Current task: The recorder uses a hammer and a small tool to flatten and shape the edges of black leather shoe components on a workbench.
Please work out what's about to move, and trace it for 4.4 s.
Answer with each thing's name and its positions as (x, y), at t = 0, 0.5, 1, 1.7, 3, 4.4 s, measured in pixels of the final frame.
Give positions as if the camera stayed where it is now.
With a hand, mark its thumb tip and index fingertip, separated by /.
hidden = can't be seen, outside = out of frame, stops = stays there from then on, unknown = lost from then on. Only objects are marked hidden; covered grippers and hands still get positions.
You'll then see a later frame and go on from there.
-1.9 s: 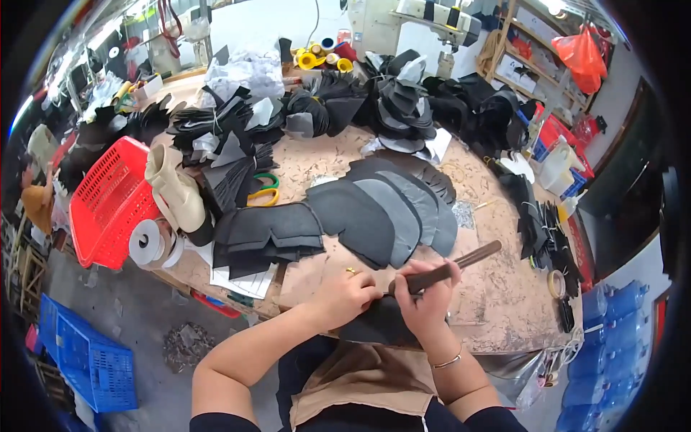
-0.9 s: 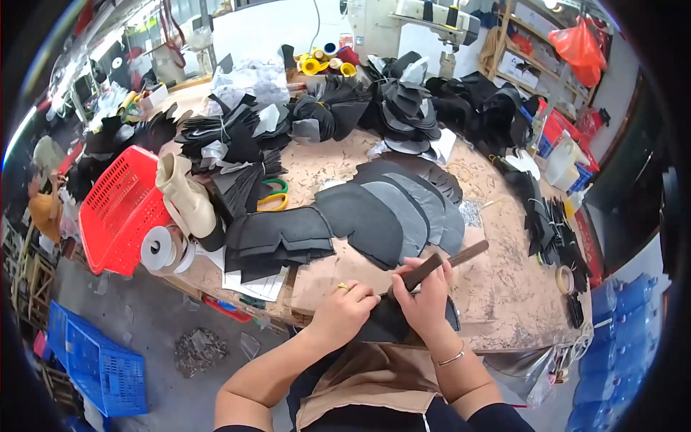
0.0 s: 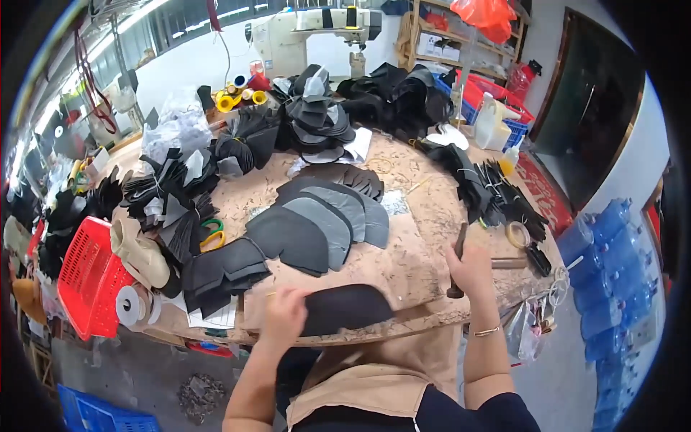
hammer with dark metal head and brown handle: (477, 262) (454, 256) (486, 289) (459, 273) (428, 255) (460, 207)
notched black leather shoe piece: (343, 308) (298, 300) (325, 323) (395, 328) (395, 325) (380, 321)
left hand: (299, 304)/(306, 294) (251, 301)/(252, 294) (280, 310)/(283, 304) (360, 295)/(365, 292) (364, 312)/(377, 295) (468, 325)/(467, 301)
right hand: (445, 249)/(452, 255) (417, 255)/(421, 254) (457, 274)/(463, 272) (422, 291)/(435, 278) (386, 273)/(396, 271) (409, 209)/(418, 211)

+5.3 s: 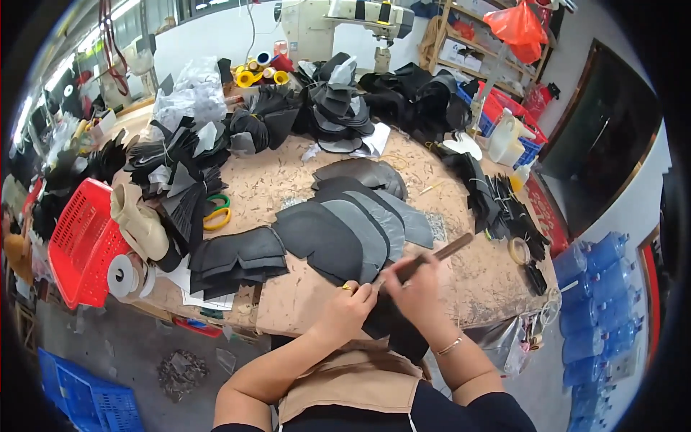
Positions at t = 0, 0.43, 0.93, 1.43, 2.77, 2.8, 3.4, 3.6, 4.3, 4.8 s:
hammer with dark metal head and brown handle: (430, 258) (423, 264) (417, 253) (410, 257) (406, 255) (409, 259) (441, 278) (442, 275) (428, 272) (429, 274)
notched black leather shoe piece: (393, 325) (393, 325) (394, 327) (390, 329) (384, 326) (384, 328) (400, 330) (407, 329) (403, 331) (402, 331)
left hand: (362, 308)/(373, 290) (363, 303)/(369, 289) (355, 305)/(370, 291) (359, 302)/(364, 294) (349, 311)/(354, 303) (349, 311)/(354, 304) (373, 304)/(380, 294) (369, 304)/(376, 296) (363, 306)/(371, 294) (364, 330)/(370, 308)
right hand: (384, 273)/(394, 271) (380, 278)/(392, 274) (376, 274)/(388, 270) (370, 277)/(380, 273) (363, 279)/(373, 276) (364, 281)/(374, 278) (400, 295)/(410, 286) (403, 292)/(416, 274) (391, 290)/(400, 274) (386, 294)/(396, 280)

